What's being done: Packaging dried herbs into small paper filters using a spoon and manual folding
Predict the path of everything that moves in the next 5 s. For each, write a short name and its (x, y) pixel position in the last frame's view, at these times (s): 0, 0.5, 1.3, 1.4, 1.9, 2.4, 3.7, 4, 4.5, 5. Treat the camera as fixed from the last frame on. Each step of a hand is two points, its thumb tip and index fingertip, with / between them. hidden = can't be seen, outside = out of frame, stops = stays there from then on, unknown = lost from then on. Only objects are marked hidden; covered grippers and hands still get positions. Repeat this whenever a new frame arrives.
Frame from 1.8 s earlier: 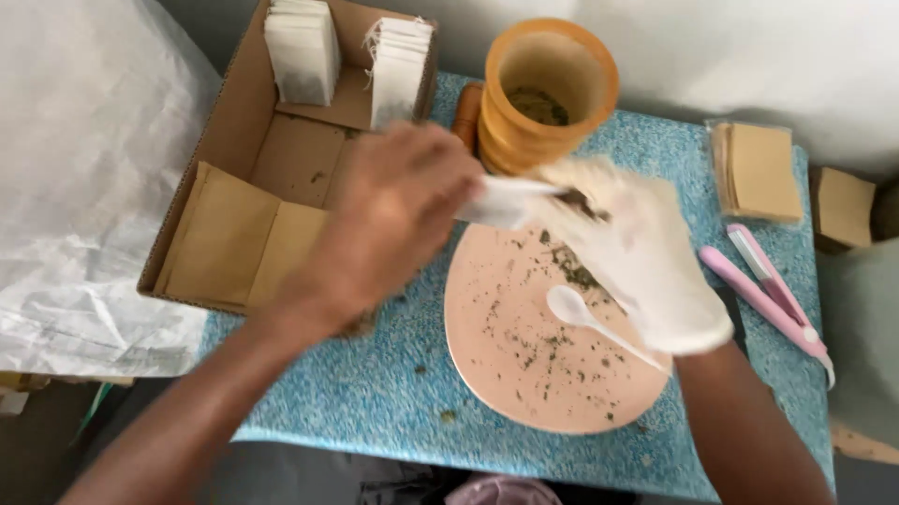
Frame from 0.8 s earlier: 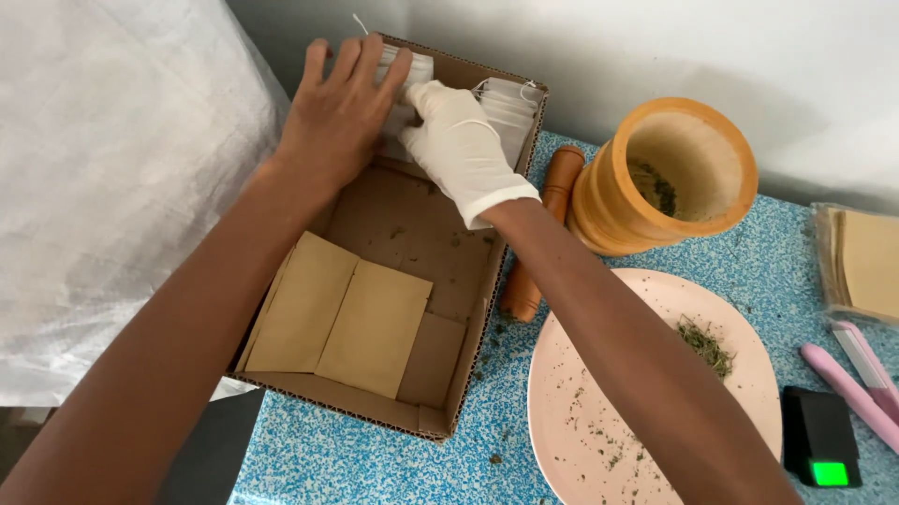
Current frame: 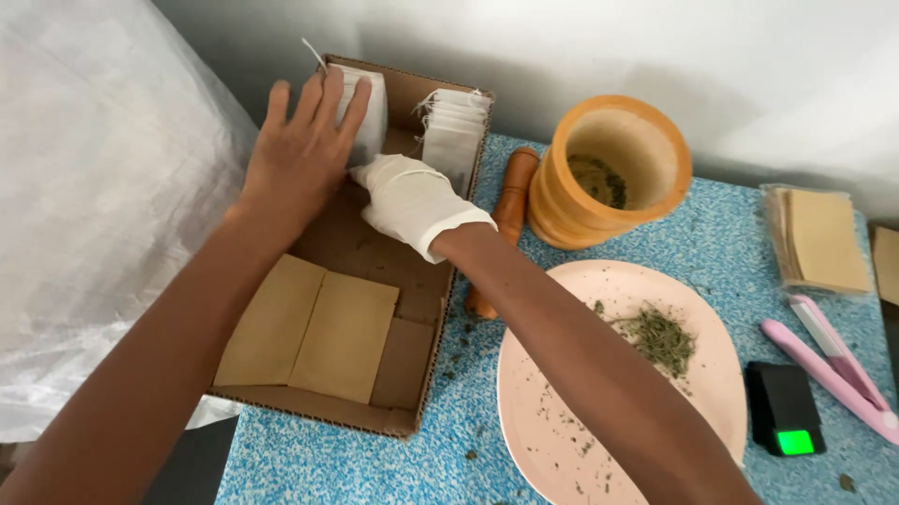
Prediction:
white filled paper tea bag: (360, 126) (342, 139) stops
pink plate: (621, 390) (621, 390) (621, 390) (621, 390) (621, 390) (619, 396) (636, 404) (619, 400) (624, 402) (619, 389)
left hand: (337, 128)/(363, 77) (403, 222)/(387, 180) (574, 390)/(581, 340) (576, 388)/(585, 341) (574, 393)/(577, 349) (580, 393)/(568, 348) (568, 396)/(568, 348) (550, 380)/(554, 339) (551, 386)/(564, 344) (544, 384)/(564, 347)
right hand: (379, 206)/(354, 183) (450, 226)/(460, 214) (720, 428)/(736, 411) (716, 425)/(738, 408) (727, 449)/(760, 422) (723, 442)/(752, 415) (772, 459)/(777, 428) (752, 452)/(757, 423) (767, 435)/(846, 415) (743, 423)/(814, 390)

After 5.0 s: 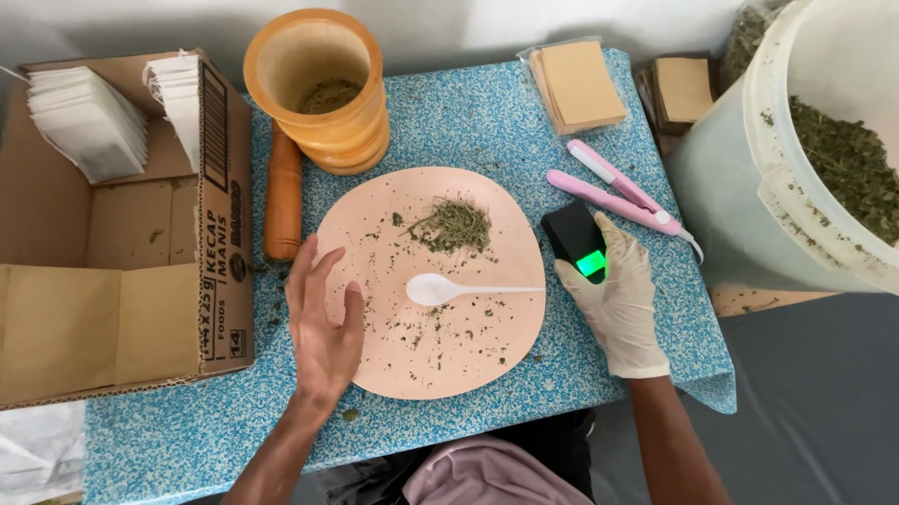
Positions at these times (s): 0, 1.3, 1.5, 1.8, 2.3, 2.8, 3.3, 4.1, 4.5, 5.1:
handful of dried green herbs: hidden hidden hidden hidden hidden (826, 132) (894, 63) (420, 285) stops
left hand: (347, 292)/(343, 253) (861, 97)/(867, 68) (873, 97)/(882, 72) (836, 99)/(843, 83) (839, 98)/(837, 91) (861, 79)/(849, 63) (647, 140)/(649, 99) (410, 225)/(422, 200) (472, 197)/(478, 169) (783, 113)/(789, 71)
right hand: (557, 266)/(600, 214) (806, 110)/(805, 109) (781, 113)/(783, 112) (757, 120)/(762, 118) (737, 134)/(743, 125) (772, 118)/(779, 108) (854, 68)/(842, 85) (432, 273)/(420, 249) (540, 204)/(511, 183) (854, 83)/(815, 83)

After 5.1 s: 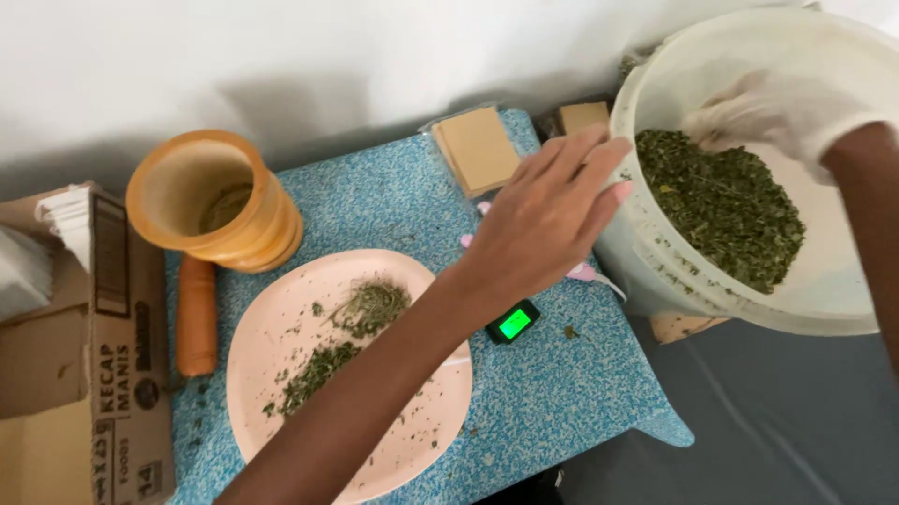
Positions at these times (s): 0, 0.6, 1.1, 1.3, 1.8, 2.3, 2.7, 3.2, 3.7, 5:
white plastic spoon: (452, 362) (452, 362) (452, 362) (452, 362) (452, 362) (452, 362) (452, 362) (452, 362) hidden (401, 341)
handful of dried green herbs: hidden hidden hidden hidden hidden (684, 179) (731, 146) (574, 251) (335, 425) (307, 433)
left hand: (626, 192)/(628, 149) (662, 188)/(688, 149) (666, 201)/(691, 166) (665, 205)/(687, 170) (659, 200)/(677, 168) (655, 194)/(671, 165) (668, 187)/(664, 128) (465, 260)/(495, 206) (316, 357)/(352, 324) (288, 357)/(320, 335)
right hand: (711, 133)/(682, 134) (660, 154)/(665, 157) (708, 177)/(694, 149) (725, 180)/(708, 156) (688, 192)/(697, 166) (656, 179)/(675, 164) (692, 156)/(703, 130) (580, 245)/(553, 237) (341, 441)/(341, 402) (435, 372)/(442, 366)

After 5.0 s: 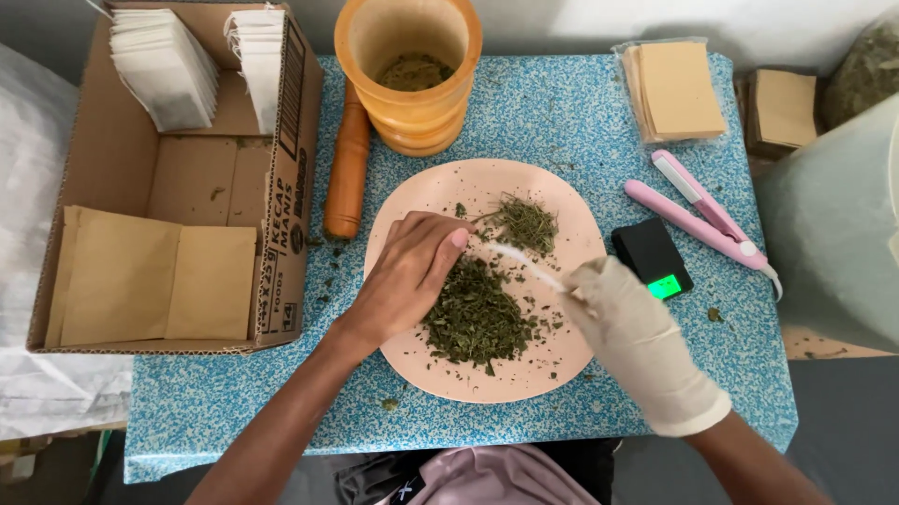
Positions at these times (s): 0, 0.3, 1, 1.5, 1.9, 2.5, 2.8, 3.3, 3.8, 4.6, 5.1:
white plastic spoon: (528, 264) (522, 275) (504, 273) (538, 251) (480, 278) (506, 237) (484, 262) (538, 266) (546, 293) (507, 282) (527, 270)
left hand: (458, 240)/(474, 230) (460, 243)/(480, 232) (450, 234)/(470, 232) (439, 228)/(460, 223) (437, 226)/(457, 218) (420, 215)/(443, 210) (417, 216)/(439, 206) (425, 223)/(446, 216) (439, 231)/(458, 227) (446, 232)/(466, 224) (456, 231)/(472, 221)
right hand: (560, 304)/(567, 301) (559, 306)/(570, 302) (526, 305)/(541, 299) (562, 294)/(564, 286) (516, 290)/(519, 298) (519, 256)/(526, 256) (494, 266)/(494, 268) (563, 311)/(563, 298) (576, 340)/(571, 328) (534, 325)/(537, 319) (545, 305)/(554, 298)

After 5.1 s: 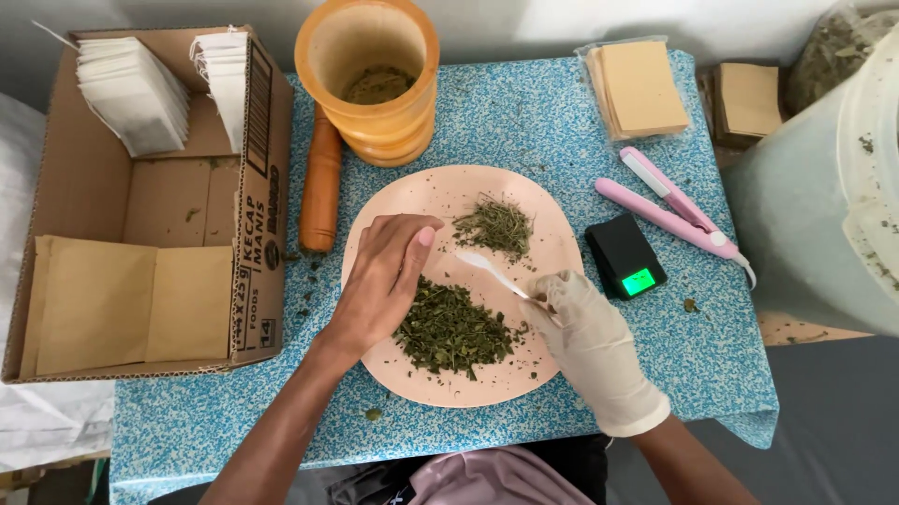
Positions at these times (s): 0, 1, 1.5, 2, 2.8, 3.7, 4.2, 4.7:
white plastic spoon: (496, 272) (492, 291) stops
handful of dried green herbs: hidden hidden hidden hidden hidden (887, 194) outside outside
left hand: (424, 238)/(443, 228) (774, 218)/(790, 184) outside outside outside outside (864, 239)/outside (630, 220)/(649, 137)
right hand: (523, 306)/(532, 299) outside outside (857, 175)/(877, 190) (838, 230)/(827, 220) (863, 185)/(858, 193) (898, 150)/outside outside/(885, 115)

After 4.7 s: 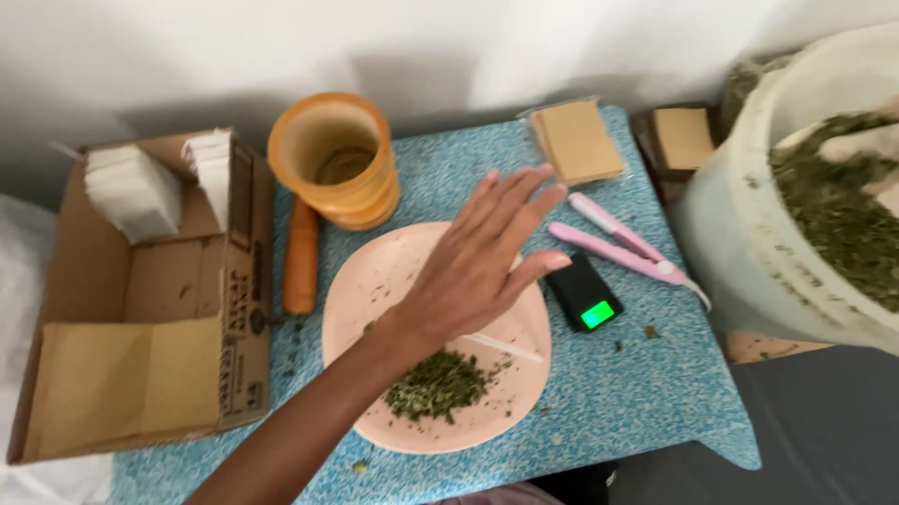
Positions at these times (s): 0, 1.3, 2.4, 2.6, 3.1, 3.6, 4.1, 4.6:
handful of dried green herbs: (843, 157) (426, 376) (422, 375) (413, 377) (412, 372) (401, 372) stops
left hand: (562, 261)/(567, 190) (400, 325)/(409, 281) (382, 322)/(395, 284) (381, 321)/(396, 284) (334, 328)/(378, 285) (310, 324)/(366, 283) (315, 323)/(365, 282) (321, 326)/(370, 284)
right hand: (827, 158)/(794, 144) (462, 388)/(436, 369) (454, 390)/(443, 376) (415, 380)/(406, 356) (442, 395)/(426, 373) (377, 368)/(383, 363) (380, 353)/(395, 357) (411, 372)/(401, 360)

